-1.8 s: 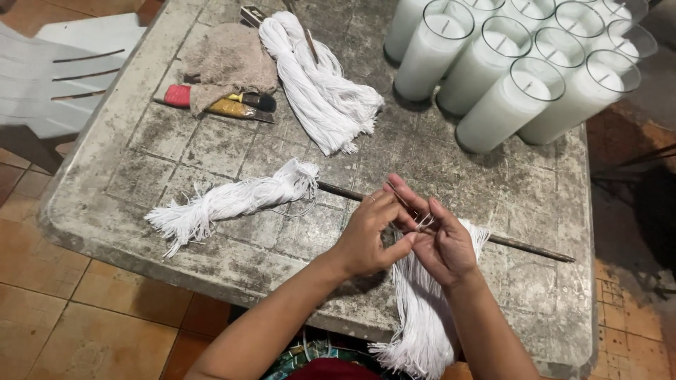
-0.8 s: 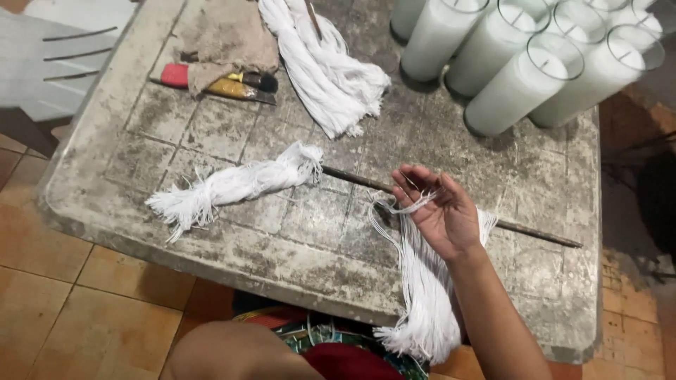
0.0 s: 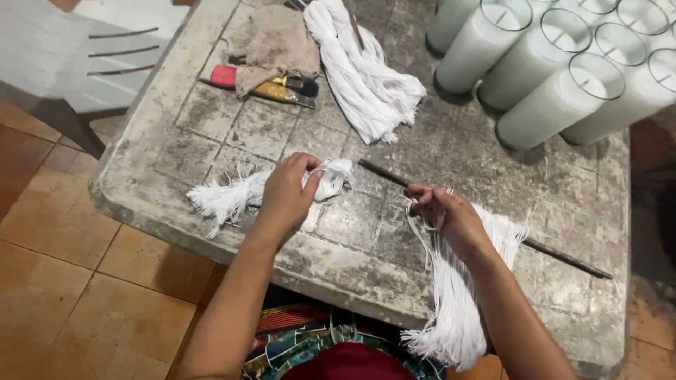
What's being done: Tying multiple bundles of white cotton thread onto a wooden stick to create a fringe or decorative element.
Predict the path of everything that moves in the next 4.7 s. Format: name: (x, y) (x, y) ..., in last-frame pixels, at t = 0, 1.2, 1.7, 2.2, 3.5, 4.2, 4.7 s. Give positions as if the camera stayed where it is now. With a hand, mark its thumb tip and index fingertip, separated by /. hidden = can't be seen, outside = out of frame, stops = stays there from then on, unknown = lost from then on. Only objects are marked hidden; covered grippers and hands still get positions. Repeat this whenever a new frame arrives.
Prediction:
thin white thread strands: (418, 224) (388, 234) (476, 203) (466, 234) (389, 221) (438, 203) (431, 201)
left hand: (324, 181)/(322, 171) (323, 191)/(358, 179) (426, 220)/(452, 209) (393, 205)/(415, 170) (381, 227)/(373, 223) (436, 204)/(434, 193) (428, 201)/(420, 197)
right hand: (436, 190)/(419, 206) (484, 278)/(484, 284) (480, 202)/(486, 197) (483, 239)/(493, 228) (390, 235)/(390, 225) (425, 215)/(427, 207) (420, 217)/(422, 211)

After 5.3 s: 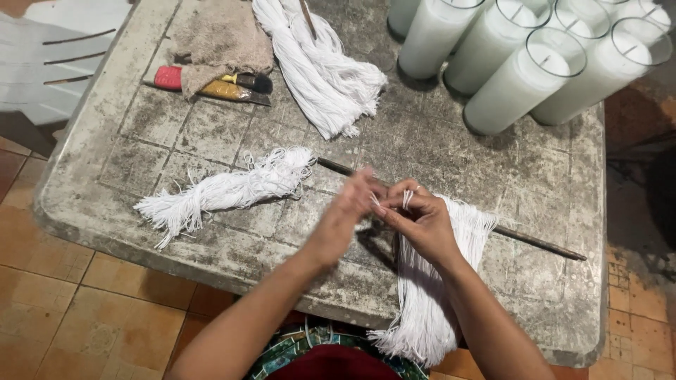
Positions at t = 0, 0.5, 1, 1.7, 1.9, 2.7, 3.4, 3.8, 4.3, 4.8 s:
thin white thread strands: (376, 201) (421, 154) (411, 182) (425, 187) (431, 185) (435, 179) (420, 180) (425, 187) (464, 183) (595, 222)
left hand: (364, 192)/(373, 179) (352, 171)/(349, 167) (407, 194)/(404, 192) (426, 189)/(433, 186) (428, 194)/(418, 195) (429, 183)/(434, 174) (407, 168)/(409, 174) (419, 186)/(413, 187) (465, 184)/(474, 179) (583, 209)/(602, 207)
right hand: (378, 214)/(380, 210) (470, 161)/(482, 153) (405, 193)/(411, 186) (430, 197)/(430, 189) (434, 184)/(436, 177) (439, 180)/(432, 182) (437, 177)/(430, 183) (447, 165)/(422, 170) (456, 188)/(458, 183) (594, 236)/(594, 236)

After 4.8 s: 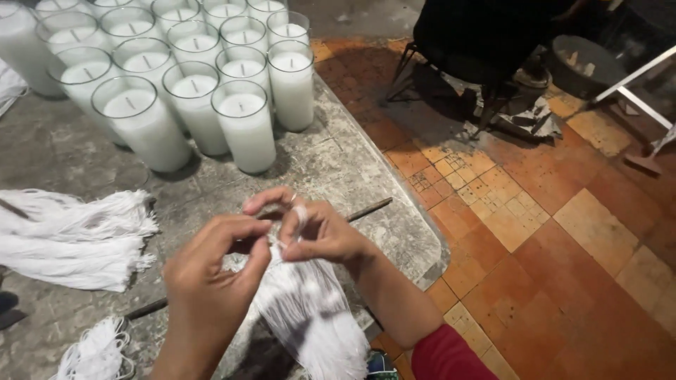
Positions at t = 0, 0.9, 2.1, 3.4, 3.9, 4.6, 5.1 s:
twisted white thread bundle: (93, 354) (93, 354) (93, 354) outside outside outside outside
thin white thread strands: (277, 241) (288, 212) (282, 209) (92, 337) (102, 340) (90, 339) outside
left hand: (264, 238)/(269, 229) (294, 223)/(293, 207) (235, 260)/(252, 269) outside outside outside outside
right hand: (283, 250)/(286, 249) (281, 191)/(252, 203) (305, 172)/(266, 152) (87, 373)/(78, 363) (91, 377)/(86, 371) outside/(81, 375) outside

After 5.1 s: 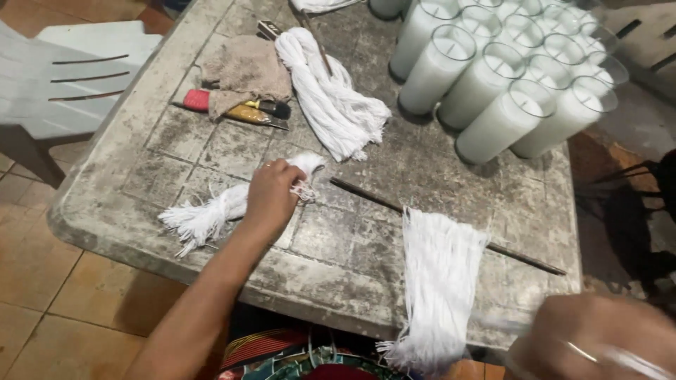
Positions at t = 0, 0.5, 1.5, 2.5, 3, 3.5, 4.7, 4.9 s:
thin white thread strands: (507, 323) (435, 212) (346, 228) (351, 225) (359, 227) (416, 205) (433, 169) (443, 181)
left hand: (297, 195)/(307, 185) (392, 239)/(409, 226) (322, 233)/(319, 236) (309, 234)/(305, 234) (333, 249)/(324, 248) (419, 207)/(405, 204) (434, 178)/(436, 178) (444, 183)/(439, 187)
right hand: (525, 355)/(531, 342) (440, 210)/(452, 201) (367, 245)/(366, 232) (384, 238)/(391, 234) (385, 239)/(390, 233) (409, 219)/(413, 206) (451, 184)/(443, 181) (439, 186)/(433, 187)

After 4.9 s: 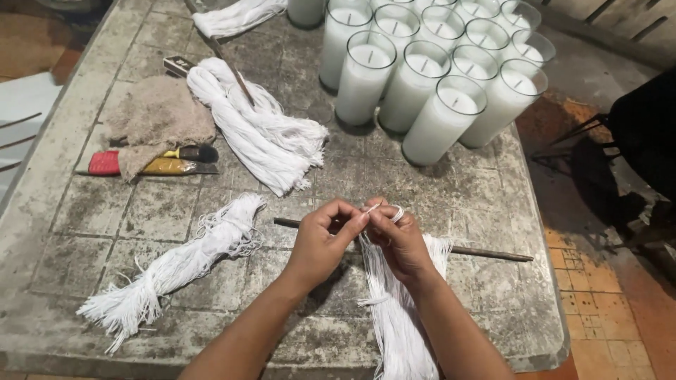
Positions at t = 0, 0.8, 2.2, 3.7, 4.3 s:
thin white thread strands: (372, 209) (388, 194) (388, 188) (365, 221) (357, 214)
left hand: (368, 216)/(364, 220) (341, 210)/(342, 193) (304, 195)/(321, 199) (367, 255)/(363, 252) (355, 230)/(356, 219)
right hand: (372, 211)/(366, 213) (431, 183)/(420, 185) (481, 179)/(482, 181) (372, 208)/(373, 206) (363, 214)/(359, 219)

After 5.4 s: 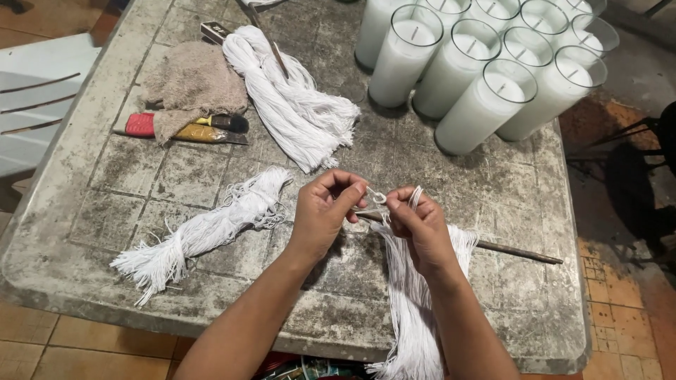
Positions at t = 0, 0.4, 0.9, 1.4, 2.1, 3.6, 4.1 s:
left hand: (364, 184)/(364, 184) (369, 189)/(369, 190) (381, 208)/(378, 204) (376, 200)/(373, 202) (377, 209)/(374, 207) (358, 186)/(362, 178) (380, 202)/(382, 190)
right hand: (392, 199)/(389, 200) (388, 192)/(389, 188) (386, 210)/(381, 202) (381, 212)/(382, 201) (387, 207)/(385, 203) unknown

